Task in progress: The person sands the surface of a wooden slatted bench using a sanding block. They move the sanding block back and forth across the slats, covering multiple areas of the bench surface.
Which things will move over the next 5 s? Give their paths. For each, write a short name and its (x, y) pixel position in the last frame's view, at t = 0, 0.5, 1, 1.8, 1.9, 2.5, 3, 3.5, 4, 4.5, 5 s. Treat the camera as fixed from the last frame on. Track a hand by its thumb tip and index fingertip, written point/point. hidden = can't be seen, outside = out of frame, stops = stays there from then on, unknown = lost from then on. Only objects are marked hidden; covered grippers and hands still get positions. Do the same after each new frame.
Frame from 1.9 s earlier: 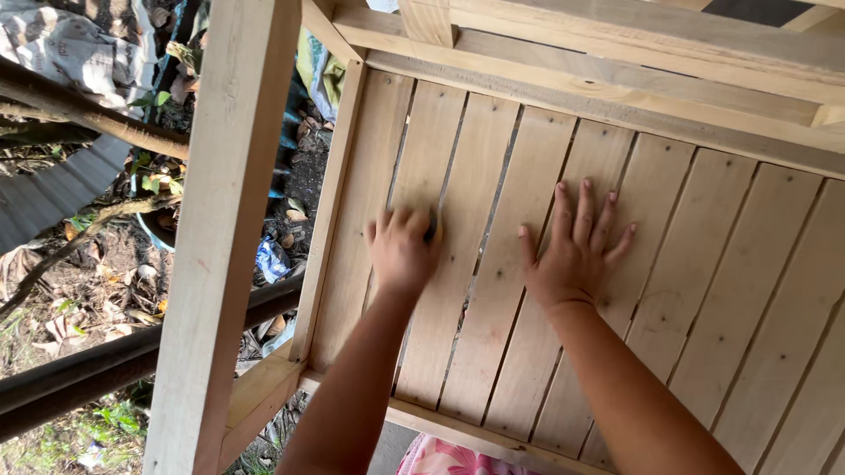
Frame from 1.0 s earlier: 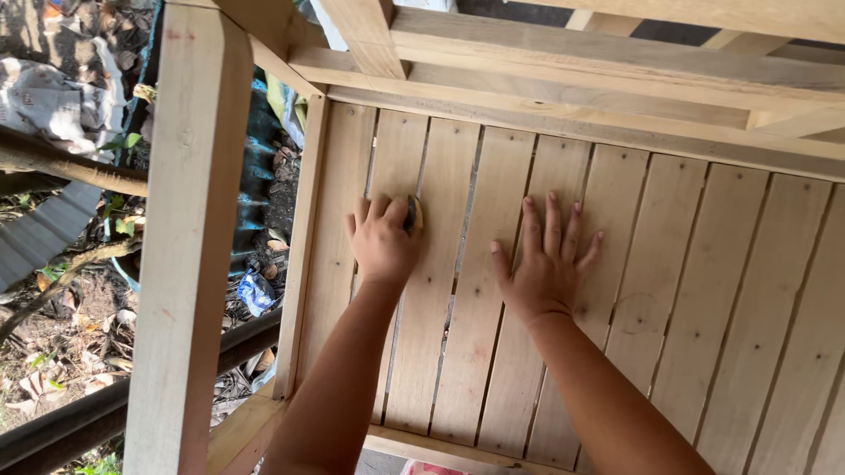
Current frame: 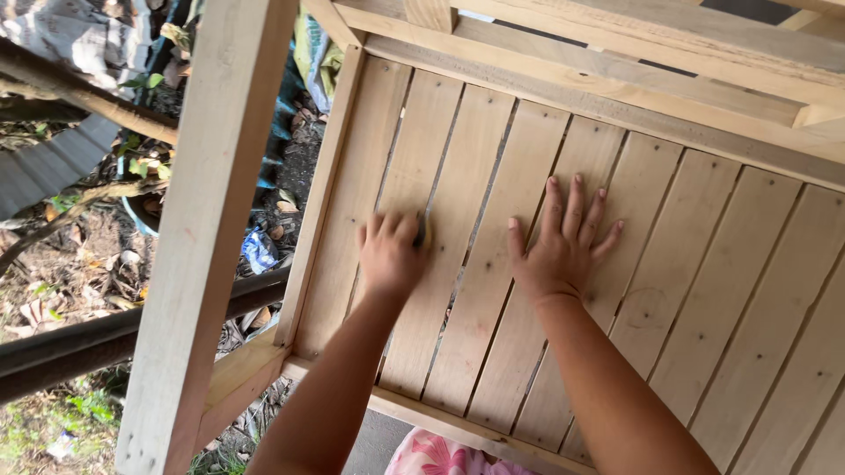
dark sandpaper sanding block: (417, 231) (421, 222) (417, 224) (442, 140) (443, 136) (433, 172) (425, 145) (375, 218) (376, 205) (379, 182) (382, 166)
left hand: (424, 228)/(415, 226) (423, 233)/(418, 228) (421, 234)/(413, 229) (444, 141)/(439, 149) (439, 150)/(439, 146) (438, 173)/(431, 170) (433, 149)/(423, 144) (378, 223)/(374, 215) (380, 211)/(374, 203) (384, 176)/(376, 178) (389, 158)/(379, 167)
right hand: (516, 224)/(556, 180) (517, 217)/(557, 174) (515, 217)/(557, 174) (514, 225)/(554, 182) (515, 224)/(554, 182) (513, 226)/(552, 186) (522, 223)/(562, 185) (511, 196)/(568, 165) (502, 198)/(560, 168) stops

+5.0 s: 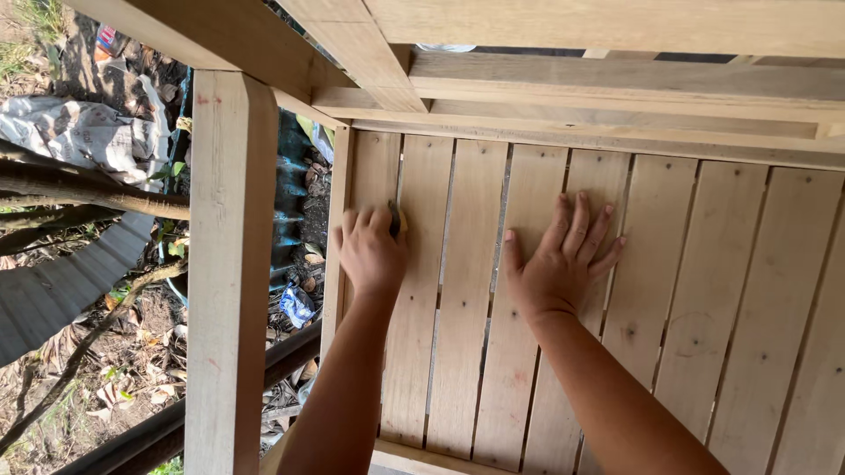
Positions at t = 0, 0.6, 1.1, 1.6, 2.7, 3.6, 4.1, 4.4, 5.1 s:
dark sandpaper sanding block: (392, 220) (398, 152) (398, 178) (385, 360) (386, 367) (388, 330) (388, 344) (395, 213) (366, 279)
left hand: (397, 211)/(389, 221) (403, 164)/(393, 160) (401, 175)/(392, 176) (391, 362)/(380, 358) (394, 360)/(384, 364) (397, 320)/(388, 323) (392, 344)/(384, 340) (401, 219)/(389, 217) (453, 295)/(395, 257)
right hand: (513, 234)/(569, 195) (512, 237)/(567, 200) (515, 236)/(570, 197) (516, 230)/(573, 189) (522, 222)/(579, 180) (521, 226)/(576, 184) (519, 227)/(574, 186) (523, 225)/(578, 185) (525, 222)/(581, 183)

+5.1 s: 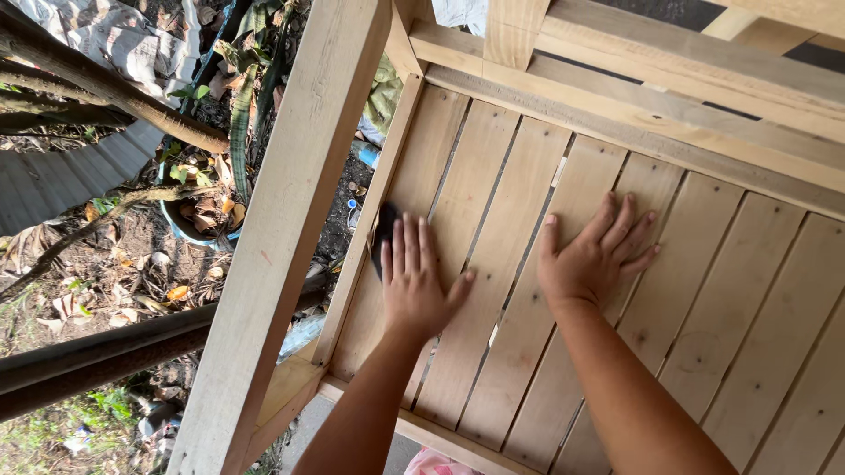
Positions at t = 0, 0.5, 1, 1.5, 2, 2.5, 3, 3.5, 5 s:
dark sandpaper sanding block: (388, 237) (427, 144) (436, 163) (445, 245) (513, 155) (525, 146) (521, 151) (518, 147) (556, 162)
left hand: (468, 272)/(422, 223) (482, 159)/(459, 120) (488, 189)/(471, 142) (463, 256)/(454, 219) (538, 181)/(531, 146) (524, 176)/(541, 132) (541, 169)/(565, 128) (533, 165)/(557, 127) (554, 186)/(585, 157)
right hand: (553, 220)/(616, 194) (553, 222)/(616, 196) (548, 225)/(609, 198) (602, 242)/(649, 204) (616, 238)/(669, 206) (612, 242)/(666, 209) (611, 244)/(662, 215) (609, 244)/(659, 216) (617, 246)/(667, 218)

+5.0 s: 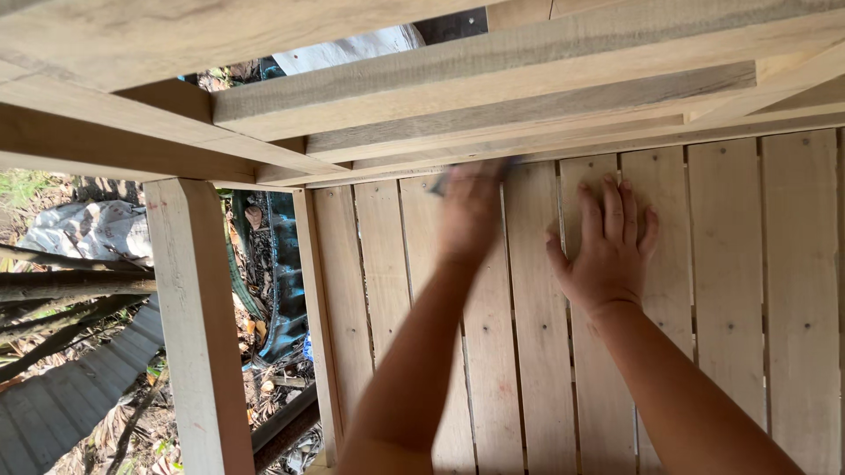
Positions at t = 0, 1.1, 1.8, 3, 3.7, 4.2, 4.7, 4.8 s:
dark sandpaper sanding block: (473, 178) (457, 180) outside (794, 186) outside outside outside outside
left hand: (483, 198)/(495, 163) (481, 183)/(477, 154) outside (798, 225)/(813, 187) outside outside outside outside
right hand: (553, 233)/(585, 187) (548, 243)/(577, 190) outside outside outside outside outside outside

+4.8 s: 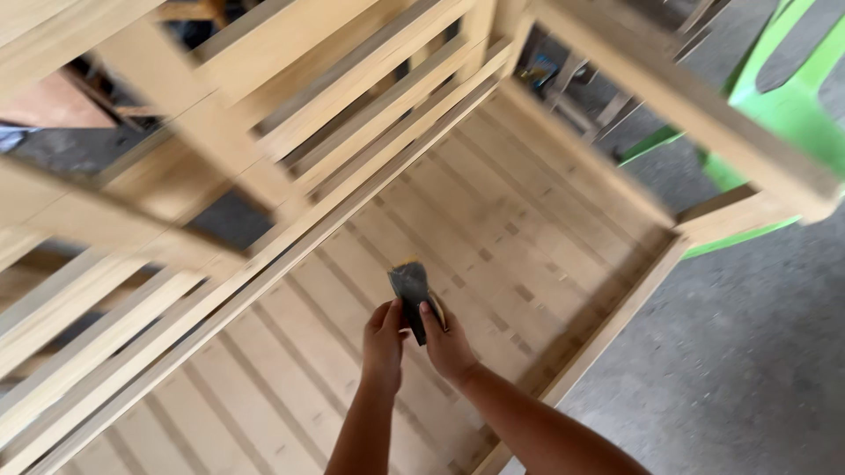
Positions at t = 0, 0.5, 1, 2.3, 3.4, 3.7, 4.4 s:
dark sandpaper sanding block: (413, 297) (555, 214) (502, 157) (531, 179) (499, 186) (487, 188) (499, 196)
left hand: (394, 303)/(408, 301) (459, 214)/(434, 196) (464, 214)/(438, 195) (468, 210)/(442, 188) stops
right hand: (423, 303)/(413, 294) (576, 237)/(551, 203) (505, 177)/(499, 149) (530, 198)/(523, 169) (516, 204)/(497, 182) (509, 212)/(482, 177) (515, 221)/(496, 189)

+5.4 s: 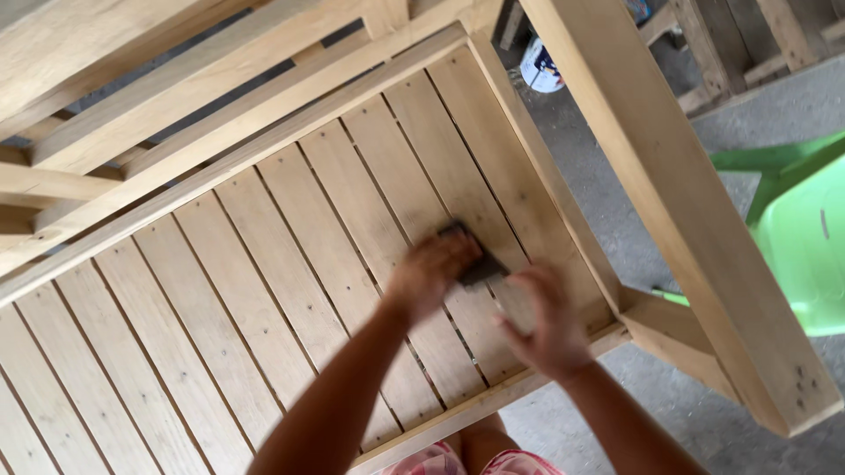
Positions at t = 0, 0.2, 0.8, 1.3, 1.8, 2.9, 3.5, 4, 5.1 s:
dark sandpaper sanding block: (469, 255) (405, 156) (418, 221) (452, 275) (477, 315) (518, 289) (523, 296) (489, 240) (403, 262)
left hand: (453, 275)/(474, 247) (410, 175)/(419, 152) (424, 250)/(447, 233) (450, 292)/(479, 301) (472, 346)/(503, 331) (521, 309)/(544, 293) (532, 324)/(556, 308) (513, 254)/(526, 220) (425, 267)/(417, 242)
right hand: (505, 310)/(521, 277) (583, 282)/(608, 257) (603, 244)/(589, 239) (598, 244)/(586, 240) (591, 247)/(585, 242) (596, 252)/(587, 244) (585, 265)/(592, 245) (597, 259)/(600, 245) (454, 225)/(470, 182)

